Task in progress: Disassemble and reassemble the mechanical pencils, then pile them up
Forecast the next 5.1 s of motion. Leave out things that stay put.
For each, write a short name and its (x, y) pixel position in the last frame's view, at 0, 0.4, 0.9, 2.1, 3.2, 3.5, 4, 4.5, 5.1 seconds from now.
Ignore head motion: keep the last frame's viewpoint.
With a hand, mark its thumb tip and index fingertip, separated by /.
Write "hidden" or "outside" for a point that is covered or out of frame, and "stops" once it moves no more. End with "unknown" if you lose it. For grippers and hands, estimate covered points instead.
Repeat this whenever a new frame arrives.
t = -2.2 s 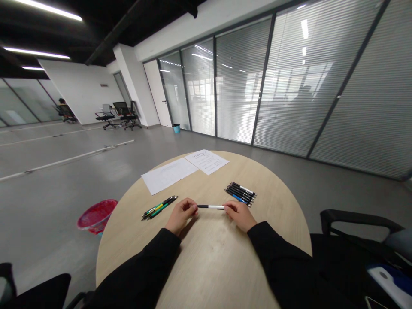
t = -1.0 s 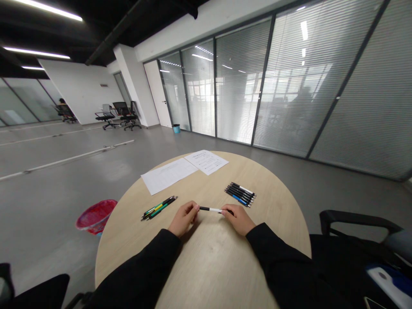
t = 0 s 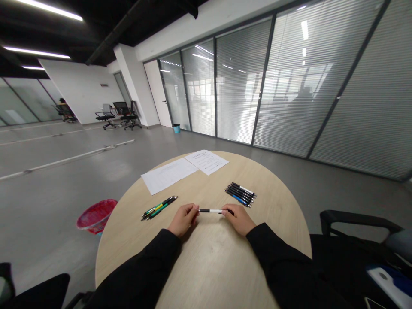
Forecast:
left hand: (201, 206)/(198, 216) (202, 207)/(198, 215) (202, 210)/(200, 210) (199, 205)/(194, 220) (193, 205)/(189, 206) (193, 211)/(194, 212) (194, 213)/(196, 212) (196, 208)/(197, 205) (195, 204)/(195, 207)

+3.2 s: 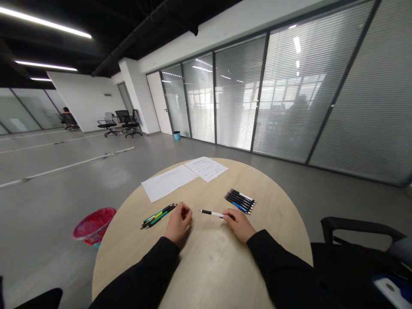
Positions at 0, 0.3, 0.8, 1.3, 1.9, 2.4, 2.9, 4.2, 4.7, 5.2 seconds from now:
white pen barrel with black grip: (215, 214) (215, 213) (215, 214) (215, 214) (216, 214) (226, 204) (220, 212) stops
thin dark pen refill: hidden hidden hidden hidden (198, 212) (195, 205) (201, 209) (209, 215) (215, 214) (212, 217)
left hand: (193, 212)/(190, 214) (193, 219)/(195, 219) (194, 220)/(197, 220) (196, 215)/(197, 212) (195, 211)/(195, 215) (186, 207)/(186, 211) (194, 210)/(193, 214) (199, 213)/(197, 218) (200, 224)/(201, 226) (199, 227)/(200, 228)
right hand: (224, 216)/(222, 220) (224, 216)/(222, 220) (224, 216)/(222, 220) (224, 217)/(222, 221) (226, 215)/(222, 218) (234, 210)/(231, 207) (228, 213)/(228, 214) (224, 217)/(223, 220) (226, 217)/(225, 221) (223, 220)/(223, 223)

